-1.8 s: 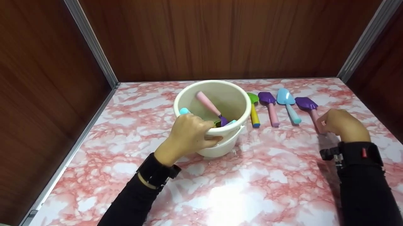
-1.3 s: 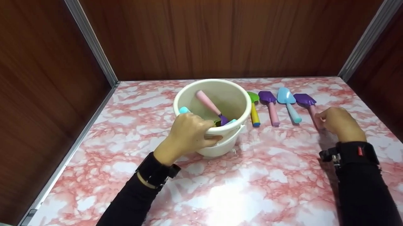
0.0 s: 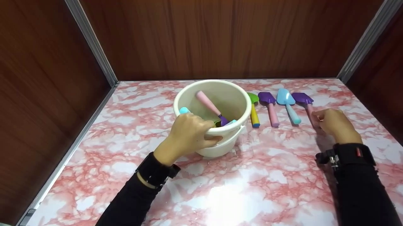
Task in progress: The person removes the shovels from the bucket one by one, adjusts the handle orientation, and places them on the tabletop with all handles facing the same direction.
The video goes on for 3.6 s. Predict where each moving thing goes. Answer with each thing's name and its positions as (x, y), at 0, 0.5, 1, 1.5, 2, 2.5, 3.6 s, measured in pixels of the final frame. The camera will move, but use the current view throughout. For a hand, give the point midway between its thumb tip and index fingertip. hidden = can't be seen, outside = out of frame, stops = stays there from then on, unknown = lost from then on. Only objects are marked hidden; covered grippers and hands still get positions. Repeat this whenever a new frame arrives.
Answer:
right hand: (320, 115) (320, 115) (311, 86) (232, 107) (207, 124) (203, 126) unknown

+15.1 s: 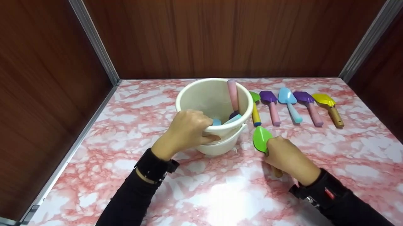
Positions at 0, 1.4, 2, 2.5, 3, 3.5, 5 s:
right hand: (270, 157) (262, 155) (263, 156) (262, 156) (267, 147) (275, 118) (232, 98)

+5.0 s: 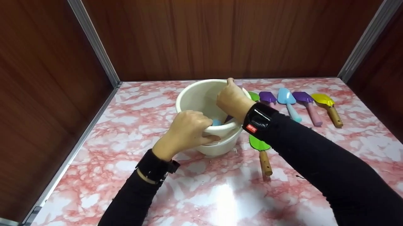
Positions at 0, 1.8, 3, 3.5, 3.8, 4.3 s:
square purple shovel with pink handle: (230, 107) (296, 134) (286, 147) (285, 147) stops
right hand: (231, 99) (310, 137) (289, 156) stops

